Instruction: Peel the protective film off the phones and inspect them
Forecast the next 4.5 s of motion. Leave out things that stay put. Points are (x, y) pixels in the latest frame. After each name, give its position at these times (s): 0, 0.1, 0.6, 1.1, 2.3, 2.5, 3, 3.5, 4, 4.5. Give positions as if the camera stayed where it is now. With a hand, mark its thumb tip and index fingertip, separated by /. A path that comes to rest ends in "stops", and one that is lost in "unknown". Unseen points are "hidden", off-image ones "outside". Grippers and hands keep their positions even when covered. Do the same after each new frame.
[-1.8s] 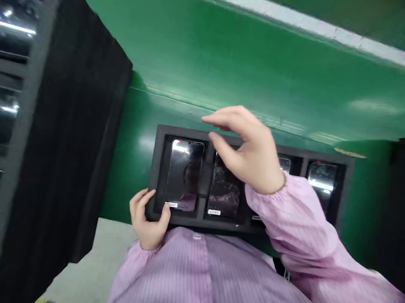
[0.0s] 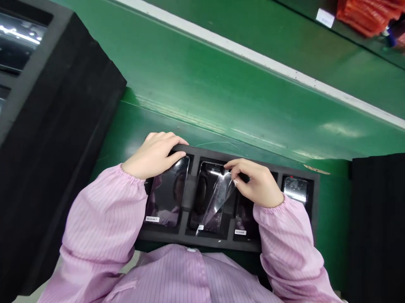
clear protective film with red tab: (217, 196) (220, 196) (211, 205) (203, 218) (204, 204) (210, 201) stops
clear protective film with red tab: (247, 212) (247, 212) (247, 212) (247, 212) (247, 212) (247, 212) (247, 212) (278, 219) (286, 220) (291, 220)
right hand: (238, 175)/(234, 182) (241, 176)/(238, 184) (235, 200)/(230, 205) (225, 221)/(227, 236) (211, 182)/(204, 181) (219, 186)/(214, 175) (252, 183)/(252, 173) (253, 179)/(248, 177) (279, 190)/(281, 193) (276, 188)/(276, 186)

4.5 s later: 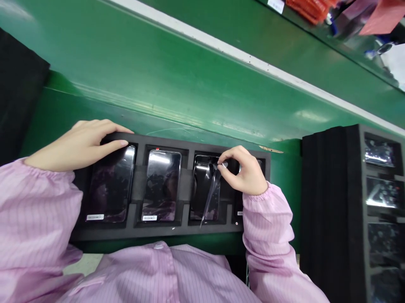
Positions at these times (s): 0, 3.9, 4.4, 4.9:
clear protective film with red tab: (212, 190) (198, 192) stops
clear protective film with red tab: (239, 202) (256, 196) (250, 200) (249, 201)
right hand: (222, 166)/(220, 163) (265, 176)/(266, 181) (246, 179)/(246, 176) (253, 197)/(258, 183)

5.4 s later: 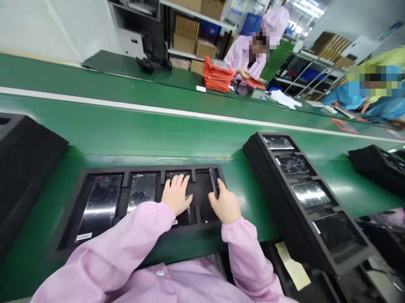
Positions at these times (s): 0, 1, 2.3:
black smartphone: (142, 192) (139, 198) (144, 204)
black smartphone: (215, 187) (208, 196) (208, 196)
left hand: (191, 196)/(189, 177) (153, 195)/(151, 182) (133, 194)/(138, 187)
right hand: (217, 193)/(219, 180) (220, 192)/(225, 179) (206, 175)/(209, 162)

